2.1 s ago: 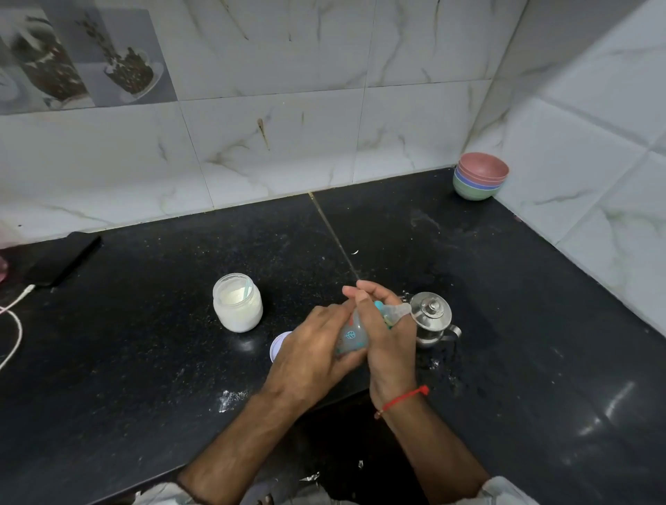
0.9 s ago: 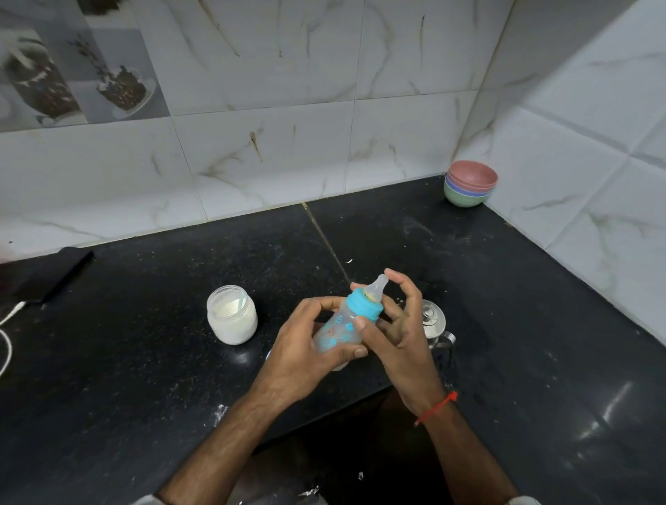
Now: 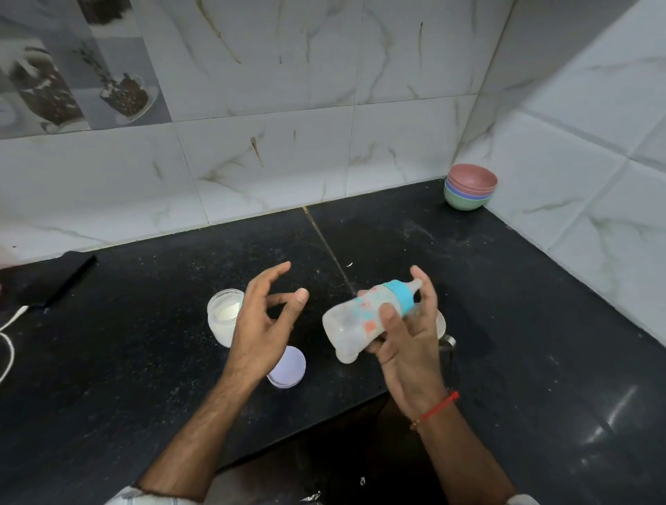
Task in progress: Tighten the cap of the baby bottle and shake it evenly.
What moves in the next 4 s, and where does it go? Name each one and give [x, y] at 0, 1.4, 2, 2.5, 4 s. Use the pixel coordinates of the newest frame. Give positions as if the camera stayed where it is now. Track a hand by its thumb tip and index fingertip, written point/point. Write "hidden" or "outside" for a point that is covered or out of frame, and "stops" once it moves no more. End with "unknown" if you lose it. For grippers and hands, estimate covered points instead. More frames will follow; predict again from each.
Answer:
baby bottle with blue collar: [367, 314] [438, 285] [360, 337] [356, 347] [404, 311]
left hand: [303, 293]/[292, 262] [321, 305]/[314, 278] [319, 305]/[316, 278] [315, 307]/[313, 280] [314, 298]/[314, 313]
right hand: [385, 297]/[411, 268] [464, 283]/[439, 270] [358, 336]/[391, 268] [355, 353]/[380, 279] [420, 295]/[439, 267]

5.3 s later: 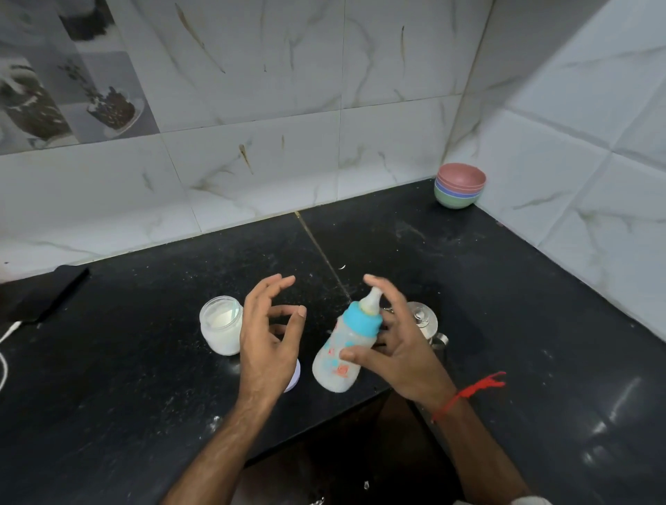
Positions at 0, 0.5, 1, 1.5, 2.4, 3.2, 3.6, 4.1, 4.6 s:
baby bottle with blue collar: [348, 346] [345, 351] [344, 352] [360, 330] [342, 353] [433, 286] [397, 290] [368, 313] [369, 328]
right hand: [343, 357]/[364, 280] [342, 360]/[365, 281] [344, 354]/[370, 281] [364, 321]/[391, 273] [338, 358]/[362, 283] [457, 289]/[422, 275] [421, 273]/[422, 257] [373, 300]/[397, 253] [371, 322]/[394, 256]

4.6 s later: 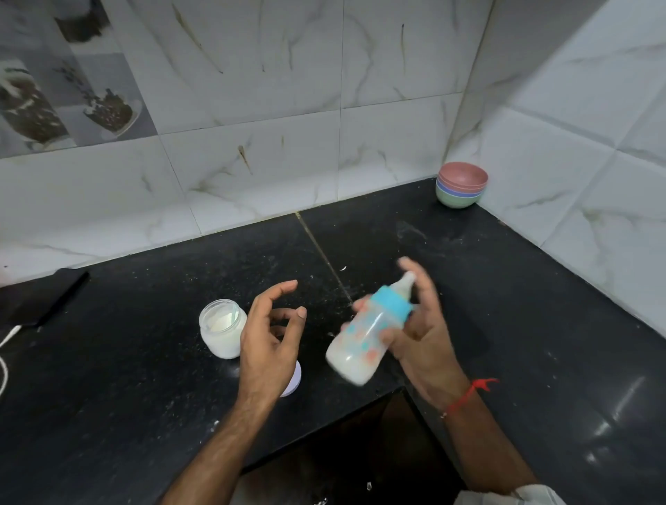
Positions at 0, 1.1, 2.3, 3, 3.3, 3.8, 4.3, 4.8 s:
baby bottle with blue collar: [369, 333] [433, 284] [392, 304] [353, 342] [374, 311] [409, 291] [395, 296] [381, 304]
right hand: [371, 328]/[395, 260] [461, 281]/[428, 267] [402, 289]/[430, 255] [348, 351]/[369, 273] [371, 304]/[409, 259] [422, 276]/[437, 255] [399, 286]/[429, 242] [379, 298]/[407, 243]

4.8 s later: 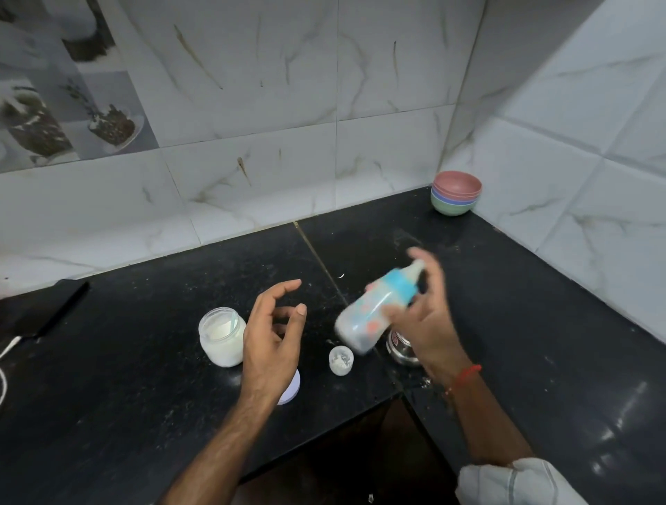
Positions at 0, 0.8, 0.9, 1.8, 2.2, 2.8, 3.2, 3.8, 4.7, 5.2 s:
baby bottle with blue collar: [377, 308] [461, 269] [446, 271] [459, 279] [397, 296] [457, 275] [420, 287] [421, 281] [427, 275] [449, 274]
right hand: [375, 303]/[401, 249] [484, 271]/[453, 254] [476, 271]/[443, 256] [474, 285]/[449, 263] [411, 285]/[429, 253] [477, 275]/[449, 262] [446, 279]/[444, 259] [437, 270]/[451, 247] [440, 270]/[450, 249] [471, 278]/[440, 261]

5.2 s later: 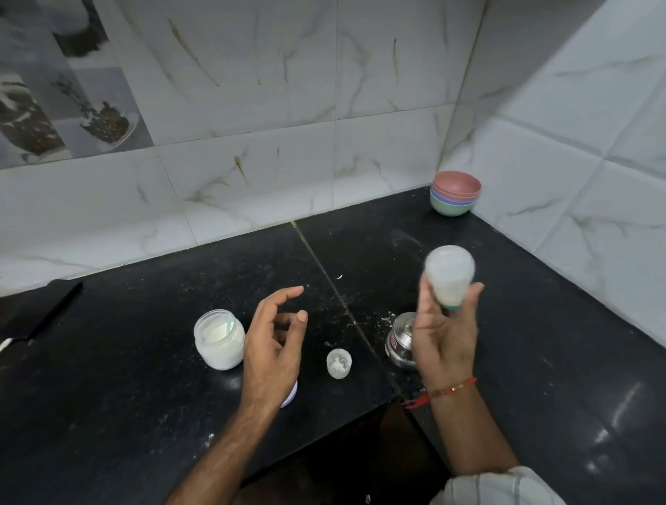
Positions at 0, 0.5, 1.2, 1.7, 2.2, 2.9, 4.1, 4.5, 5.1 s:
baby bottle with blue collar: [450, 277] [410, 301] [409, 301] [448, 277] [417, 284] [468, 271] [368, 329] [442, 274] [369, 324]
left hand: [302, 314]/[301, 291] [302, 314]/[300, 291] [303, 311]/[302, 287] [302, 312]/[300, 289] [305, 316]/[305, 293] [314, 314]/[325, 290] [296, 305]/[316, 316] [299, 305]/[309, 304] [297, 303]/[308, 297]
right hand: [472, 282]/[440, 264] [439, 292]/[431, 271] [439, 282]/[446, 254] [476, 282]/[466, 245] [440, 291]/[415, 273] [484, 269]/[449, 252] [370, 341]/[404, 262] [463, 275]/[473, 250] [378, 319]/[416, 253]

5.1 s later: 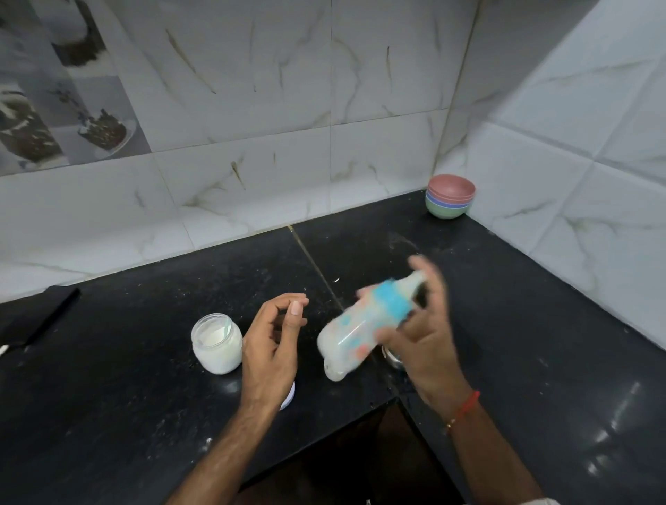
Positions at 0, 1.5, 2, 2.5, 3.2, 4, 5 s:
baby bottle with blue collar: [364, 325] [357, 313] [368, 301] [429, 274] [430, 282] [355, 344] [450, 287]
left hand: [293, 305]/[304, 299] [302, 309]/[310, 299] [335, 313]/[351, 310] [309, 294]/[330, 281] [280, 294]/[298, 280] [292, 295]/[308, 280] [292, 301]/[307, 285]
right hand: [373, 320]/[410, 255] [358, 317]/[398, 246] [389, 284]/[411, 233] [441, 272]/[467, 259] [451, 282]/[453, 264] [356, 368]/[363, 286] [466, 290]/[466, 274]

